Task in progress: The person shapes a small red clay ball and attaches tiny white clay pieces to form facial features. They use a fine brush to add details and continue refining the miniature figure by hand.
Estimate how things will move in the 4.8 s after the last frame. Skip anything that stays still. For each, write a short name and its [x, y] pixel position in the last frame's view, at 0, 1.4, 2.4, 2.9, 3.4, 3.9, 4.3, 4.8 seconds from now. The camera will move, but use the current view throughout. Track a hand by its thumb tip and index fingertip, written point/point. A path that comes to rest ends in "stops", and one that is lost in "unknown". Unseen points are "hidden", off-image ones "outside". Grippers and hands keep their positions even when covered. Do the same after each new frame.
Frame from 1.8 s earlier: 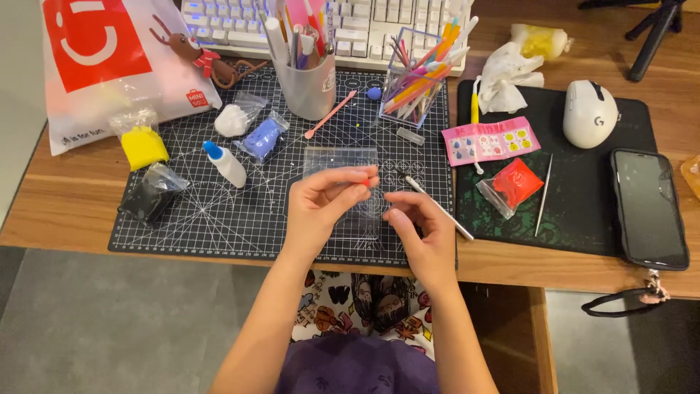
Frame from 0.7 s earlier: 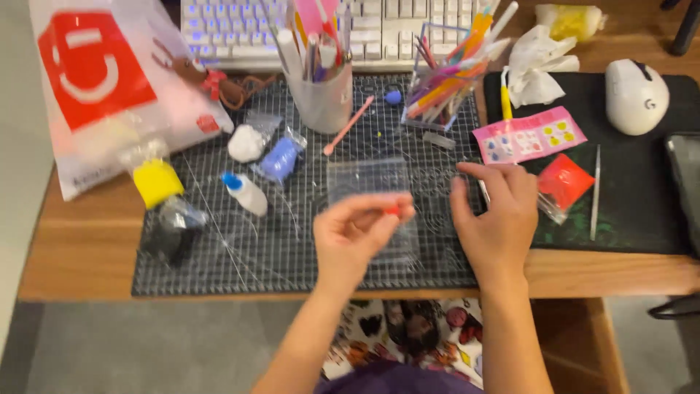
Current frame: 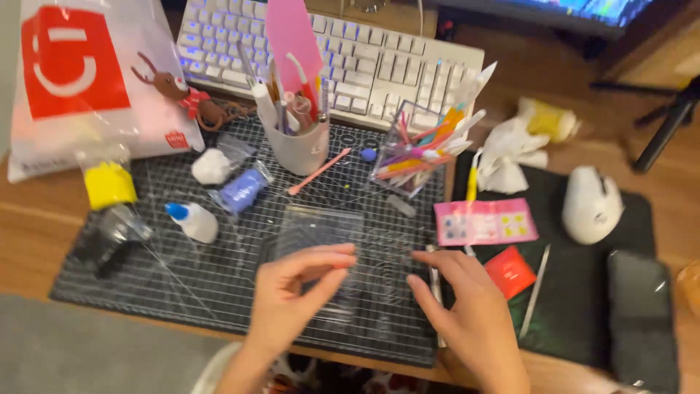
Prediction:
left hand: [345, 271]/[353, 262] [302, 252]/[309, 244] [300, 258]/[307, 250] [297, 258]/[306, 243] [301, 257]/[309, 244] [301, 256]/[309, 243] [296, 255]/[306, 243] [298, 270]/[302, 251]
right hand: [412, 282]/[414, 258] [375, 235]/[373, 214] [373, 235]/[375, 213] [427, 244]/[411, 227] [380, 263]/[384, 249] [387, 241]/[378, 221] [396, 259]/[389, 225] [375, 313]/[367, 270]

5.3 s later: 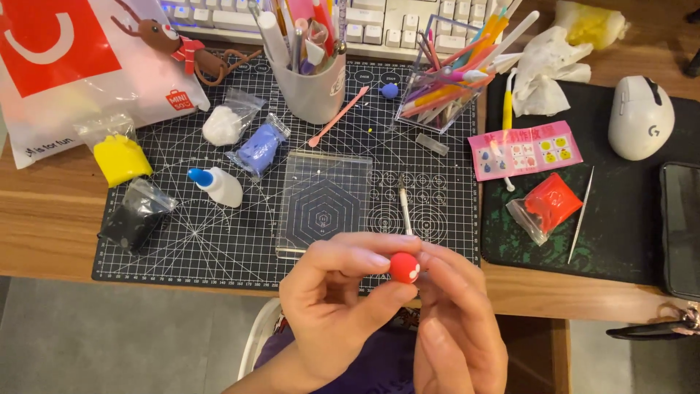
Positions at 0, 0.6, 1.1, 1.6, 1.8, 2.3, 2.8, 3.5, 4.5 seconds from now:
small red clay ball figure: [405, 267] [400, 265] [351, 209] [338, 188] [339, 189] [339, 188] [339, 190] [342, 190] [442, 296]
silver craft knife: [408, 222] [408, 222] [412, 223] [452, 200] [457, 194] [460, 204] stops
left hand: [405, 288]/[378, 269] [401, 287]/[375, 268] [360, 224]/[339, 213] [345, 200]/[326, 190] [345, 202]/[327, 192] [344, 201]/[328, 190] [346, 203]/[329, 192] [346, 204]/[332, 196] [440, 319]/[426, 289]
right hand: [434, 326]/[430, 266] [448, 311]/[445, 260] [446, 224]/[433, 220] [470, 194]/[462, 189] [481, 183]/[469, 177] [442, 199]/[444, 202] [445, 203]/[442, 201] [502, 254]/[485, 257] [476, 310]/[470, 289]

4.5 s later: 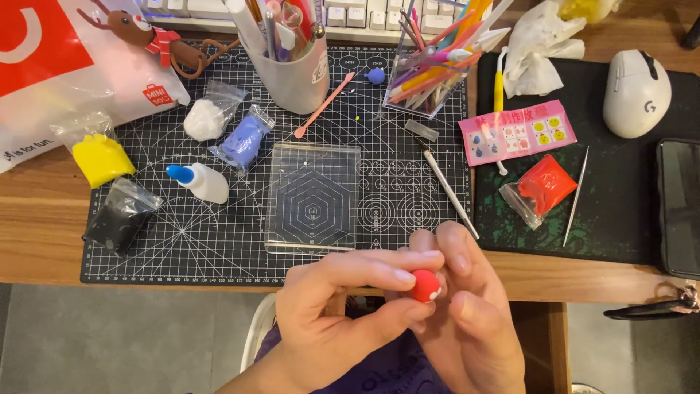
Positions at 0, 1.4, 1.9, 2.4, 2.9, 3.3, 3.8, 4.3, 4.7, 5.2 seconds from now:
small red clay ball figure: [424, 286] [421, 289] [409, 266] [420, 274] [413, 270] [414, 271] [416, 271] [413, 267] stops
left hand: [423, 310]/[407, 280] [419, 316]/[404, 286] [397, 287]/[390, 256] [408, 295]/[404, 264] [411, 293]/[394, 264] [412, 295]/[394, 266] [413, 292]/[399, 264] [415, 291]/[395, 262] [415, 288]/[403, 258] [411, 289]/[404, 253]
right hand: [459, 299]/[456, 277] [445, 297]/[455, 283] [451, 288]/[456, 280] [444, 285]/[455, 283] [441, 275]/[456, 271] [434, 272]/[448, 268] [437, 273]/[446, 271] [436, 274]/[450, 272] [432, 258]/[442, 269] [437, 255]/[444, 270]

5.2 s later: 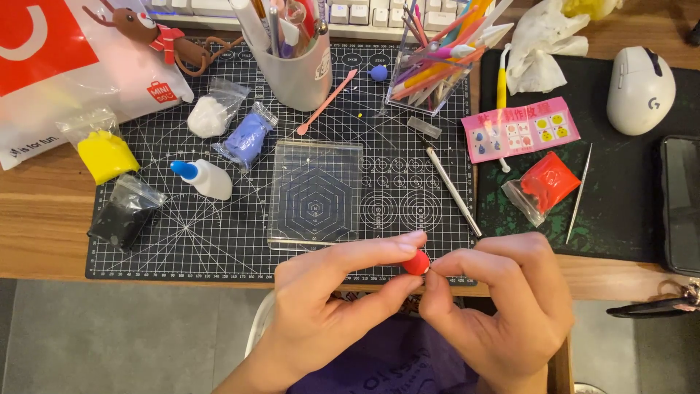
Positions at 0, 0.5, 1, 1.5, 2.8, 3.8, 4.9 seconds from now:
small red clay ball figure: [416, 262] [415, 263] [413, 259] [423, 268] [386, 224] [423, 257] [418, 258]
silver craft knife: [452, 189] [452, 189] [452, 189] [452, 189] [459, 194] [471, 343] [461, 341]
left hand: [415, 283]/[409, 247] [417, 283]/[406, 250] [406, 274]/[406, 245] [414, 281]/[414, 255] [391, 237]/[389, 217] [426, 274]/[417, 245] [421, 273]/[414, 247]
right hand: [442, 250]/[448, 265] [441, 258]/[448, 271] [432, 287]/[464, 269] [435, 280]/[456, 260] [461, 201]/[463, 194] [462, 351]/[483, 336] [442, 338]/[466, 332]

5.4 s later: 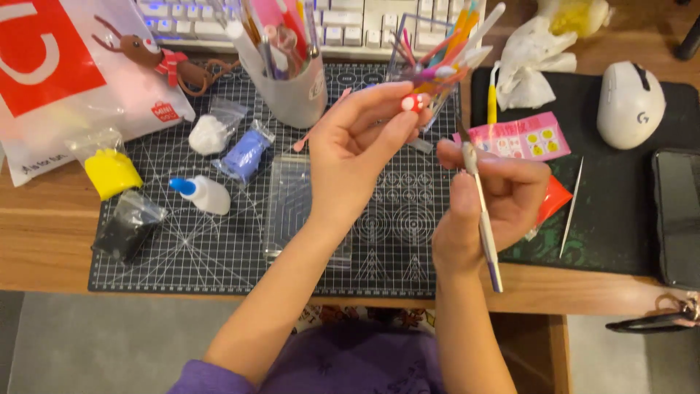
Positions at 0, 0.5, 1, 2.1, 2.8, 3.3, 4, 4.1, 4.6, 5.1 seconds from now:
small red clay ball figure: [415, 104] [409, 110] [406, 107] [402, 110] stops
silver craft knife: [480, 208] [454, 196] [447, 194] [441, 193] [440, 196] [440, 196] stops
left hand: [410, 120]/[411, 93] [409, 125]/[407, 101] [404, 120]/[404, 98] [401, 123]/[401, 102] [400, 121]/[402, 102] [400, 122]/[402, 102] [405, 126]/[402, 105] [405, 124]/[402, 105] [404, 125]/[402, 107] [398, 121]/[400, 100]
right hand: [464, 175]/[488, 169] [435, 169]/[453, 167] [426, 172]/[449, 166] [422, 177]/[448, 169] [419, 179]/[445, 171] [420, 178]/[446, 173] [421, 179]/[446, 173] [421, 179]/[447, 171] [421, 178]/[447, 172] [418, 181]/[444, 177]

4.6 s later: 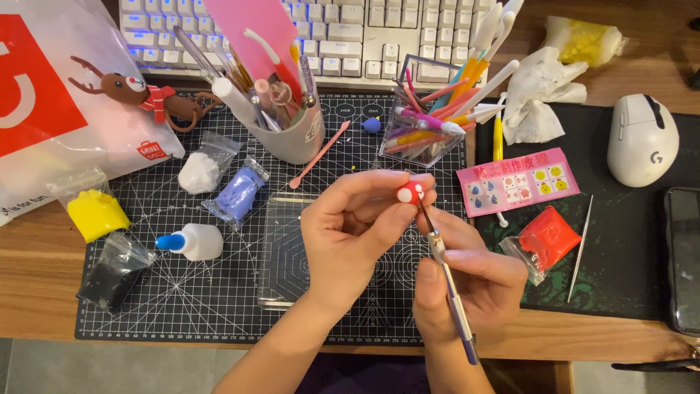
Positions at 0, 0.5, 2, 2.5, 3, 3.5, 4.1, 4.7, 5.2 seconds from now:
small red clay ball figure: [410, 194] [407, 192] [429, 214] [431, 207] [430, 207] [428, 208] [434, 209] [436, 211] [427, 205]
silver craft knife: [448, 283] [445, 284] [446, 260] stops
left hand: [410, 208]/[407, 185] [403, 204]/[406, 179] [428, 237]/[420, 204] [418, 215]/[417, 196] [417, 220]/[409, 196] [415, 219]/[410, 198] [431, 227]/[414, 196] [432, 229]/[414, 194] [423, 222]/[408, 190]
right hand: [428, 261]/[456, 255] [424, 263]/[453, 260] [448, 222]/[451, 203] [468, 217]/[470, 211] [433, 244]/[445, 232] [429, 243]/[448, 229] [457, 220]/[464, 220] [453, 217]/[459, 219] [478, 220]/[478, 220]

